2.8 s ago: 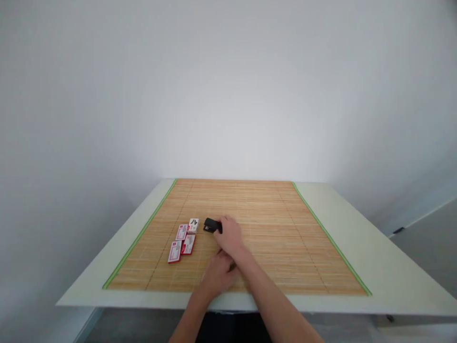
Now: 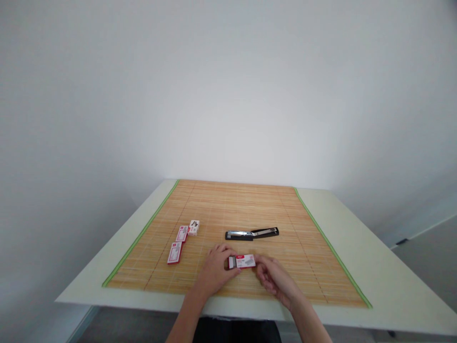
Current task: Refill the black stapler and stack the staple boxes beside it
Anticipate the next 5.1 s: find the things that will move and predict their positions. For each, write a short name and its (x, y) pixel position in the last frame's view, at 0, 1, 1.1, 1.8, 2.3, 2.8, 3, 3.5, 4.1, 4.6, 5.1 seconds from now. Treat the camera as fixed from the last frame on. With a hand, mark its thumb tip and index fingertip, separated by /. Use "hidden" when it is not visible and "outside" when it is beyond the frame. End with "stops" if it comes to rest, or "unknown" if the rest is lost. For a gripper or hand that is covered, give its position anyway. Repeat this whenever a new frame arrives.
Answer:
black stapler: (251, 234) (251, 234) (251, 234) (251, 234) (251, 234) (251, 234) (251, 234) (251, 234) (251, 234) (255, 248) (255, 249)
strip of silver staples: hidden hidden hidden hidden hidden hidden hidden hidden (246, 264) (241, 248) (238, 248)
left hand: (239, 271)/(239, 258) (229, 269)/(229, 258) (229, 269)/(229, 258) (229, 269)/(229, 257) (229, 269)/(229, 257) (237, 272)/(236, 259) (237, 273)/(237, 259) (241, 272)/(235, 262) (230, 242)/(226, 228) (236, 256)/(234, 246) (236, 257)/(235, 247)
right hand: (258, 254)/(258, 270) (246, 261)/(244, 258) (242, 261)/(241, 261) (241, 256)/(242, 259) (258, 261)/(260, 257) (254, 269)/(251, 267) (254, 269)/(251, 267) (253, 270)/(250, 270) (246, 270)/(243, 265) (244, 250)/(243, 248) (241, 251)/(240, 246)

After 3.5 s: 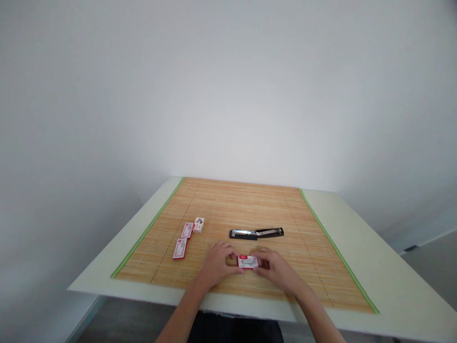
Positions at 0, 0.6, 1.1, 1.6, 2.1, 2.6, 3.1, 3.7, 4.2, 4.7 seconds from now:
black stapler: (256, 233) (256, 233) (260, 247) (260, 248) (261, 248) (262, 248) (243, 246) (265, 250) (263, 253) (251, 255)
red and white staple box with sliding tray: (248, 262) (248, 264) (248, 264) (248, 264) (248, 264) (248, 264) (248, 264) (248, 265) (232, 260) (241, 262)
strip of silver staples: hidden (250, 262) (245, 246) (243, 247) (242, 247) hidden hidden hidden hidden hidden
left hand: (245, 270)/(239, 260) (234, 240)/(231, 226) (240, 254)/(239, 244) (240, 255)/(239, 245) (239, 255)/(239, 245) (240, 254)/(239, 245) (241, 253)/(239, 246) (247, 276)/(252, 252) (238, 276)/(235, 251) (246, 279)/(244, 256)
right hand: (257, 269)/(254, 268) (251, 268)/(247, 264) (249, 248)/(247, 247) (246, 249)/(245, 244) (252, 254)/(249, 250) (284, 248)/(280, 239) (243, 251)/(238, 246) (265, 242)/(264, 234) (267, 247)/(261, 243) (253, 248)/(248, 245)

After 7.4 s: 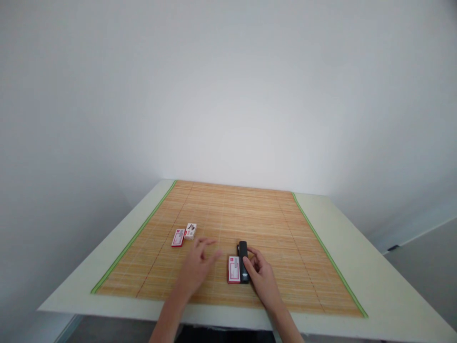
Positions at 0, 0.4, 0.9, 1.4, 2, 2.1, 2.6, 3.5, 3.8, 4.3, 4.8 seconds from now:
red and white staple box: (179, 237) (179, 239) (227, 267) (235, 268) stops
small white staple box with black picture: (190, 231) (190, 231) (190, 231) (190, 231) (190, 231) (190, 231) (206, 235) (234, 248) stops
left hand: (215, 254)/(213, 242) (179, 247)/(180, 230) (227, 282)/(233, 255) (238, 286)/(241, 255) (231, 293)/(233, 258) (224, 283)/(225, 250) (206, 229)/(208, 228) (233, 255)/(230, 243) (233, 263)/(231, 250) (226, 267)/(227, 252) (226, 263)/(225, 249)
right hand: (247, 258)/(246, 250) (247, 258)/(247, 250) (247, 258)/(246, 250) (246, 259)/(245, 250) (246, 259)/(245, 250) (247, 258)/(246, 250) (247, 258)/(246, 250) (241, 284)/(248, 257) (240, 284)/(247, 257) stops

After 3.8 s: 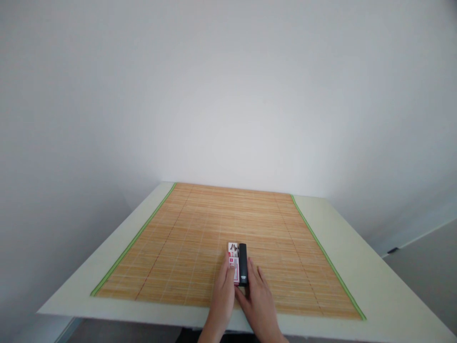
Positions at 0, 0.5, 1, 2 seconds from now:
black stapler: (243, 264) (243, 264) (243, 264) (300, 261)
red and white staple box: (234, 270) (233, 269) (233, 270) (292, 262)
small white staple box with black picture: (233, 250) (233, 250) (233, 250) (287, 247)
left hand: (232, 264)/(230, 252) (225, 268)/(226, 253) (225, 265)/(224, 250) (300, 273)/(298, 253)
right hand: (239, 286)/(246, 258) (237, 286)/(246, 258) (237, 288)/(246, 259) (299, 280)/(299, 259)

